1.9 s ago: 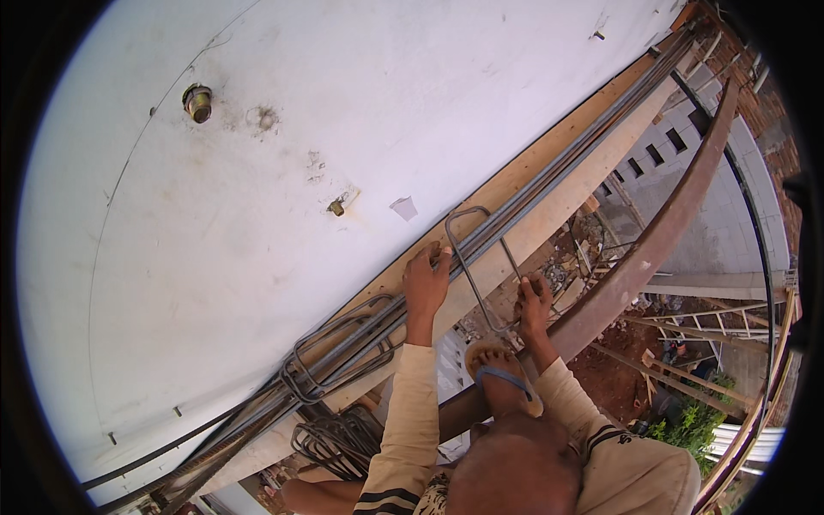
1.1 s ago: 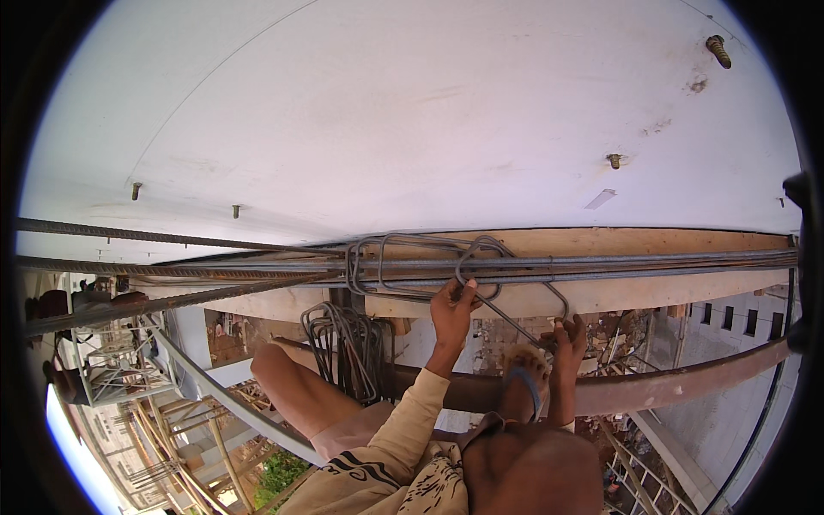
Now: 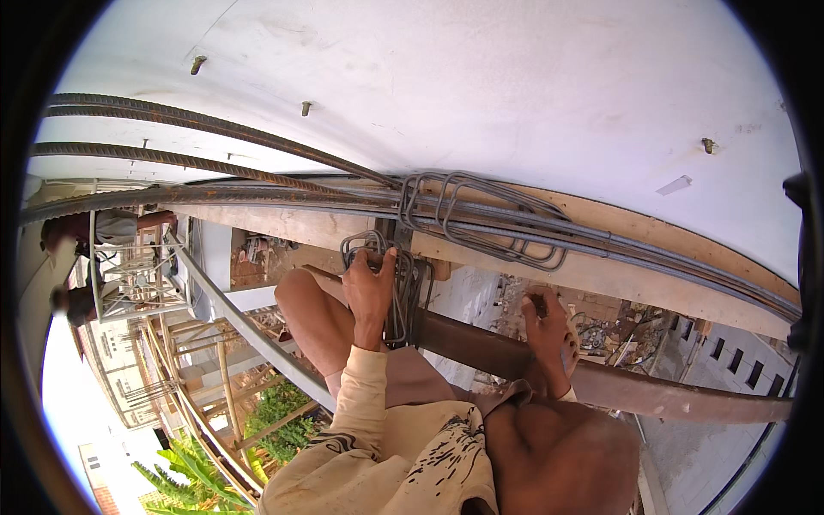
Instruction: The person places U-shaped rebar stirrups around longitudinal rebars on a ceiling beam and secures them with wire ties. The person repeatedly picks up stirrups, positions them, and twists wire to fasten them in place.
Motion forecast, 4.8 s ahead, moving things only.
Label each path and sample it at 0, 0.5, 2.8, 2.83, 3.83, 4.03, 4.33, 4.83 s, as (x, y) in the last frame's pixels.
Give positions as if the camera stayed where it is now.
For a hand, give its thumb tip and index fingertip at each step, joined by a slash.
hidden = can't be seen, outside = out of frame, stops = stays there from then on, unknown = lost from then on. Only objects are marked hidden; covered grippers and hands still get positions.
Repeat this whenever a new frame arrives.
rectangular steel rebar stirrup: hidden (366, 277) (640, 334) (640, 334) (654, 322) stops
left hand: (392, 255)/(376, 255) (344, 243)/(341, 238) (625, 278)/(610, 284) (625, 279)/(611, 284) (632, 282)/(621, 291) stops
right hand: (524, 301)/(526, 294) (397, 316)/(404, 317) (655, 310)/(649, 315) (654, 310)/(648, 315) (666, 298)/(671, 308) (668, 294)/(674, 305) (662, 298)/(666, 309) (663, 292)/(668, 303)

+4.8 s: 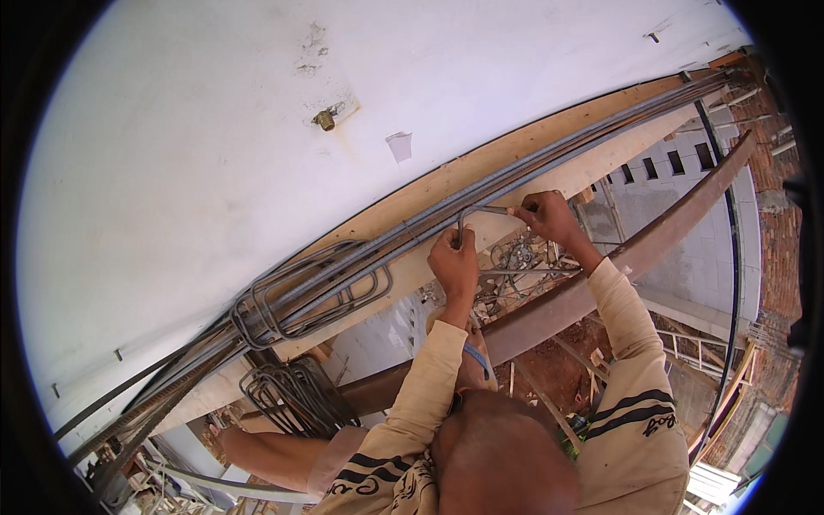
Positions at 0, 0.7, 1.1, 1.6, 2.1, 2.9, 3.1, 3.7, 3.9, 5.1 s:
rectangular steel rebar stirrup: (519, 239) (514, 242) (506, 247) (488, 244) (482, 246) (475, 244) (459, 242) (459, 237) (456, 236) (474, 211)
left hand: (465, 228)/(463, 244) (461, 236)/(456, 243) (407, 240)/(381, 230) (395, 237)/(379, 228) (392, 235)/(378, 231) (391, 234)/(378, 228) (390, 233)/(380, 229) (388, 230)/(380, 229) (383, 228)/(375, 227) (405, 211)/(398, 212)
right hand: (511, 212)/(525, 214) (572, 213)/(560, 225) (565, 218)/(563, 235) (553, 234)/(547, 248) (548, 237)/(541, 251) (540, 243)/(531, 252) (525, 249)/(516, 258) (517, 256)/(507, 264) (519, 255)/(507, 264) (544, 196)/(547, 202)

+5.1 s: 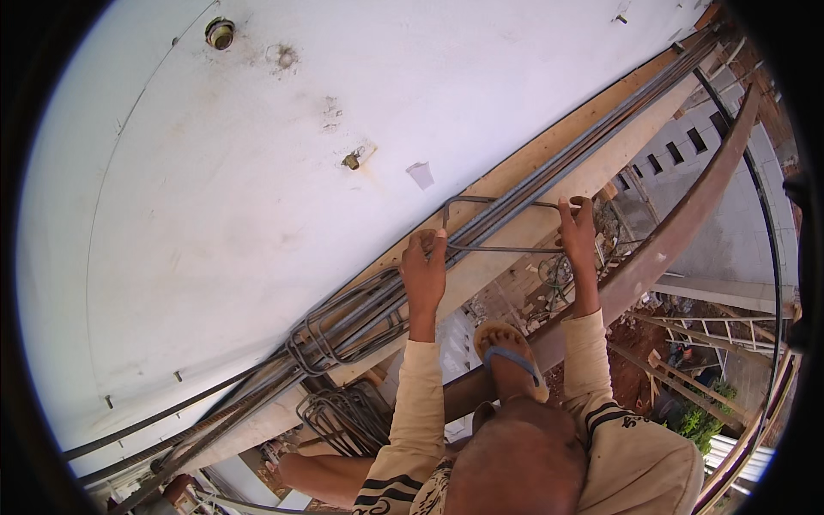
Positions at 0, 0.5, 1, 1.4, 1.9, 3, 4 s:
rectangular steel rebar stirrup: (505, 225) (487, 231) (404, 282) (389, 305) stops
rectangular steel rebar stirrup: hidden hidden hidden hidden (335, 429) (509, 308) (523, 287)
left hand: (439, 233)/(434, 237) (435, 247)/(427, 246) (355, 322)/(350, 318) (319, 418)/(304, 415) (308, 426)/(302, 421) (494, 255)/(484, 254) (499, 245)/(491, 247)
right hand: (566, 199)/(571, 205) (533, 229)/(543, 220) (463, 269)/(470, 252) (489, 271)/(490, 263) (408, 394)/(408, 388) (541, 245)/(527, 243) (544, 242)/(536, 254)

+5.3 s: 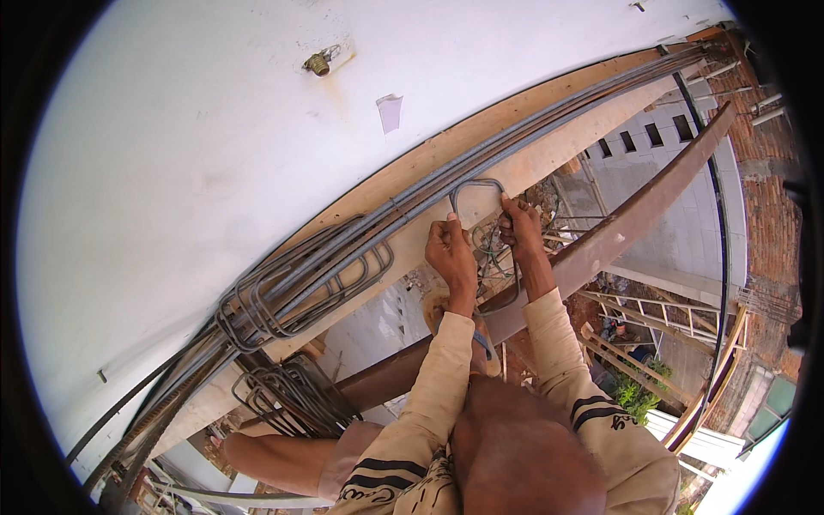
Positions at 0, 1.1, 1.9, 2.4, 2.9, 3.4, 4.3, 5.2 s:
rectangular steel rebar stirrup: (485, 246) (494, 235) (487, 214) (464, 231) (450, 205) (348, 242) (347, 239) hidden
rectangular steel rebar stirrup: hidden hidden hidden hidden hidden hidden (277, 402) (462, 326)
left hand: (449, 213)/(457, 234) (431, 196)/(457, 215) (395, 208)/(377, 204) (392, 205)/(376, 204) (391, 207)/(379, 203) (256, 338)/(261, 332) (243, 395)/(235, 390) (437, 308)/(432, 286)
right hand: (504, 195)/(511, 210) (509, 180)/(514, 191) (538, 209)/(527, 216) (522, 244)/(508, 249) (503, 227)/(490, 239) (330, 304)/(325, 313) (304, 399)/(307, 393) (433, 302)/(415, 279)

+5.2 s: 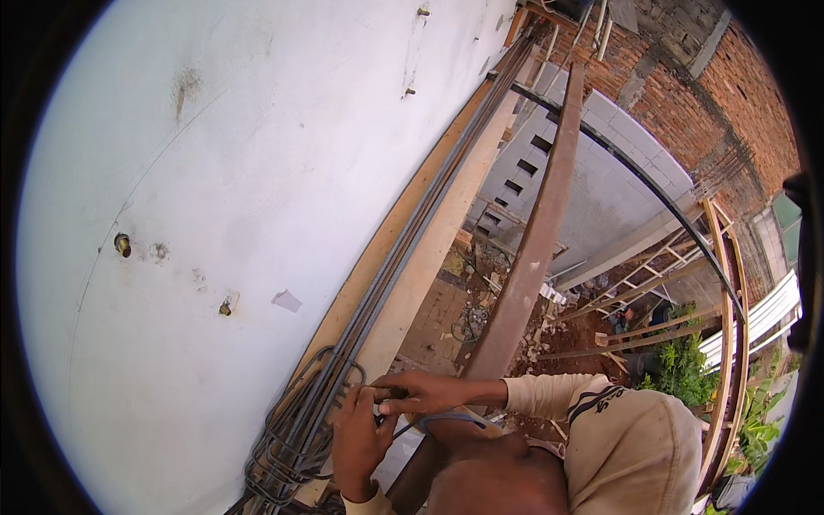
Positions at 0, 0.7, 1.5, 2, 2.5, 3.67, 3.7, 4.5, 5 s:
rectangular steel rebar stirrup: (418, 415) (421, 368) (419, 336) (437, 324) (443, 303) (439, 305) (440, 305) (444, 300) (444, 309)
left hand: (393, 411)/(379, 398) (369, 363)/(383, 362) (392, 337)/(397, 333) (393, 322)/(394, 322) (397, 316)/(398, 333) (401, 317)/(401, 330) (399, 317)/(400, 331) (398, 312)/(403, 329) (404, 324)/(408, 342)
right hand: (382, 408)/(370, 399) (457, 354)/(455, 359) (429, 285)/(417, 296) (440, 301)/(432, 297) (428, 287)/(439, 287) (423, 285)/(444, 274) (424, 285)/(444, 274) (441, 279)/(446, 269) (437, 294)/(454, 280)

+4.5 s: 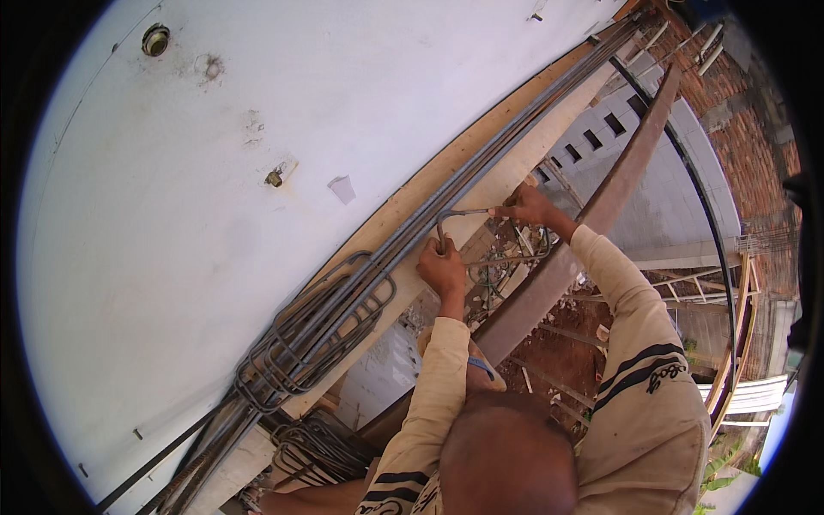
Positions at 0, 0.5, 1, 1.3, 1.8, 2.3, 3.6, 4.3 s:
rectangular steel rebar stirrup: (494, 237) (493, 247) (487, 244) (489, 246) (482, 250) (482, 252) (464, 266) (470, 261)
left hand: (447, 235)/(446, 255) (449, 250)/(447, 269) (451, 254)/(447, 266) (442, 250)/(429, 248) (433, 224)/(439, 213) (428, 230)/(439, 210) (433, 225)/(437, 219) (433, 223)/(438, 220)
right hand: (497, 215)/(503, 207) (491, 229)/(508, 221) (487, 220)/(505, 216) (477, 223)/(487, 223) (463, 224)/(491, 224) (463, 226)/(492, 227) (459, 236)/(468, 225) (463, 239)/(485, 246)

